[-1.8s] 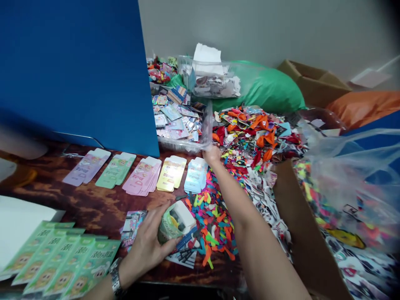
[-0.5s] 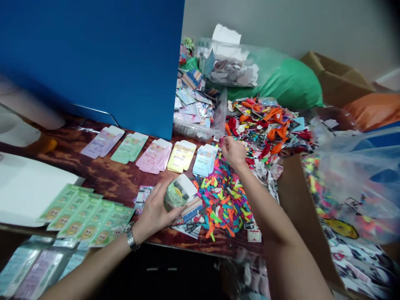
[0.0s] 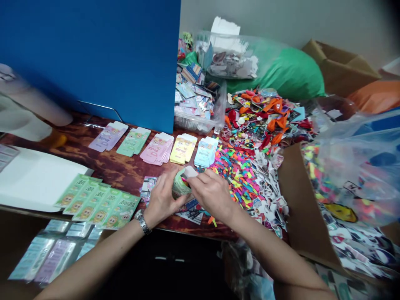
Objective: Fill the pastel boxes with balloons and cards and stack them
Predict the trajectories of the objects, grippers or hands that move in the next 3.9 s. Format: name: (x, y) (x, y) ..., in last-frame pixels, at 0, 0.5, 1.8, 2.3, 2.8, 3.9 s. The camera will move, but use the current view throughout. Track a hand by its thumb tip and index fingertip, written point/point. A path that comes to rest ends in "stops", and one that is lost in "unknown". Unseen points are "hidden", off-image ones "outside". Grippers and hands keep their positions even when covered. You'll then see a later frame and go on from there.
green pastel box: (182, 182) (179, 187) (180, 189) (180, 191) (177, 190) (131, 212)
left hand: (186, 191)/(180, 168) (185, 197)/(179, 176) (183, 198)/(176, 170) (184, 198)/(174, 170) (180, 200)/(170, 167) (69, 194)/(67, 180)
right hand: (190, 184)/(189, 185) (194, 186)/(187, 179) (192, 184)/(186, 174) (188, 186)/(182, 182) (184, 197)/(180, 183) (131, 217)/(135, 190)

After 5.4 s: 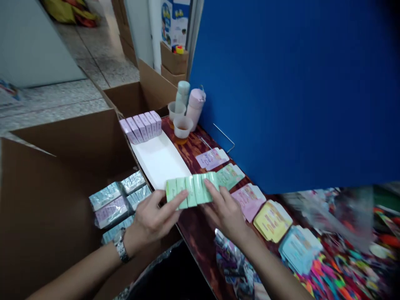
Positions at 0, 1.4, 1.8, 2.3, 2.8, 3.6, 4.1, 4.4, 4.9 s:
green pastel box: (211, 185) (164, 131) (173, 136) stops
row of green pastel boxes: (187, 191) (148, 135) (156, 143) stops
pink pastel box: (248, 201) (248, 201) (248, 201) (257, 198) (295, 251) (289, 288) (293, 278) (270, 256) (251, 230)
left hand: (175, 205)/(186, 191) (147, 154)/(133, 129) (248, 211)/(252, 188) (254, 211)/(253, 183) (276, 254)/(290, 235) (272, 288)/(299, 261) outside/(323, 273) (282, 285)/(282, 234) (257, 261)/(258, 213)
right hand: (203, 200)/(204, 178) (181, 194)/(177, 180) (221, 273)/(217, 256) outside/(245, 295) (305, 291)/(316, 272) outside/(302, 287) (311, 289)/(309, 266) (283, 273)/(275, 248) (226, 240)/(236, 218)

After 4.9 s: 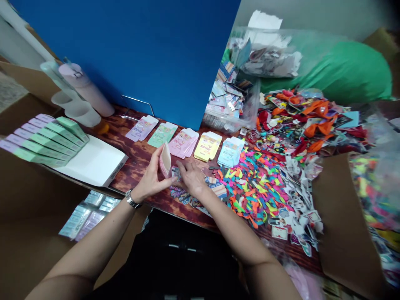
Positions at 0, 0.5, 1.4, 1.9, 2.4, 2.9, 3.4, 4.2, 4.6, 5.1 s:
pink pastel box: (165, 161) (182, 172) (202, 179) (208, 184) (215, 190) (231, 190) (222, 198) (218, 192) (218, 198) (224, 214)
dark trading card: (181, 177) (197, 164) (204, 177) (210, 182) (218, 189) (221, 194) (224, 198) (221, 192) (221, 198) hidden
small white-edged sticker: (279, 232) (279, 232) (279, 232) (280, 230) (262, 211) (242, 189) hidden hidden hidden hidden
bunch of small neon balloons: (249, 192) (249, 192) (249, 192) (249, 192) (249, 192) (249, 192) (249, 192) (255, 188) (254, 188) (262, 181)
left hand: (177, 178)/(165, 146) (188, 180)/(182, 160) (205, 189)/(202, 163) (211, 195)/(211, 168) (215, 201)/(218, 174) (224, 197)/(233, 177) (212, 203)/(222, 182) (211, 200)/(217, 178) (211, 206)/(220, 184) (212, 218)/(229, 199)
right hand: (175, 181)/(177, 163) (213, 163)/(210, 156) (287, 202)/(286, 194) (283, 232)/(288, 236) (258, 199)/(257, 200) (245, 195)/(242, 197) (226, 173)/(220, 167) (231, 211)/(232, 197) (226, 210)/(223, 208) (228, 191)/(228, 182)

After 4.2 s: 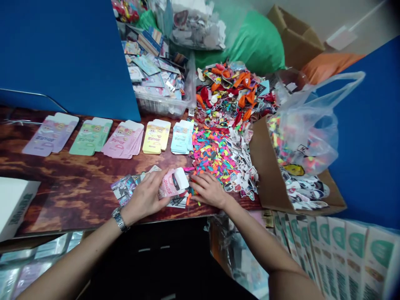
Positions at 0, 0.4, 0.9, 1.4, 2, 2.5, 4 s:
pink pastel box: (173, 183) (174, 188) (182, 201) (179, 206) (173, 206) (172, 191) (160, 167)
dark trading card: (176, 182) (177, 188) hidden hidden hidden (175, 190) (162, 165)
bunch of small neon balloons: (208, 165) (207, 166) (211, 158) (210, 156) (209, 155) (212, 152) (208, 162)
left hand: (169, 193)/(169, 169) (169, 199)/(172, 175) (173, 210)/(184, 186) (169, 213)/(182, 192) (161, 214)/(176, 192) (166, 200)/(169, 176) (164, 175)/(155, 156)
right hand: (192, 193)/(191, 181) (187, 195)/(184, 194) (186, 177)/(184, 168) (193, 167)/(190, 162) (191, 169)/(188, 165) (189, 165)/(186, 162) (199, 110)/(199, 109)

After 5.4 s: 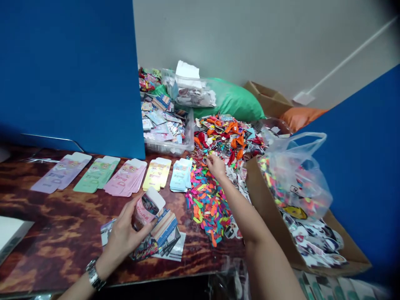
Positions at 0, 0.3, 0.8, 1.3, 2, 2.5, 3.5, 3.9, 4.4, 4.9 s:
pink pastel box: (148, 208) (155, 205) (152, 211) (133, 222) (129, 231) (130, 239) (140, 235) (138, 238) (138, 235) (136, 235)
small teal trinket: hidden (207, 149) (198, 167) (136, 217) (131, 229) hidden hidden hidden hidden hidden
left hand: (152, 218)/(143, 195) (156, 215)/(149, 192) (155, 220)/(147, 198) (141, 231)/(132, 207) (138, 237)/(122, 210) (141, 252)/(116, 231) (148, 246)/(137, 227) (147, 252)/(132, 233) (149, 244)/(135, 219) (149, 240)/(129, 211)
right hand: (208, 159)/(206, 159) (204, 153)/(206, 146) (196, 170)/(198, 164) (138, 221)/(133, 215) (139, 242)/(129, 227) (152, 255)/(137, 251) (155, 236)/(147, 223) (150, 245)/(141, 234) (151, 237)/(143, 232) (149, 238)/(139, 221)

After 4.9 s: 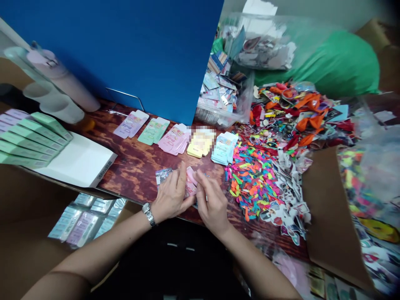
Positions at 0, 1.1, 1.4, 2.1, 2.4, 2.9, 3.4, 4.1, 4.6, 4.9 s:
pink pastel box: (190, 182) (142, 178) (106, 171) (104, 175) stops
pink pastel box: (174, 138) (174, 138) (174, 138) (174, 138) (181, 135) (183, 141) (192, 167) (186, 170) (176, 163) (186, 178)
left hand: (195, 192)/(185, 163) (147, 183)/(132, 158) (115, 173)/(95, 156) (182, 145)/(171, 124) (186, 144)/(172, 125) (187, 154)/(175, 130) (190, 176)/(193, 159) (187, 174)/(185, 147) (187, 180)/(174, 145) (187, 191)/(185, 161)
right hand: (199, 189)/(196, 172) (166, 196)/(160, 178) (168, 195)/(161, 179) (172, 199)/(161, 185) (177, 201)/(167, 187) (197, 164)/(198, 147) (209, 162)/(204, 152) (191, 179)/(187, 161) (194, 173)/(190, 162) (202, 192)/(205, 169)

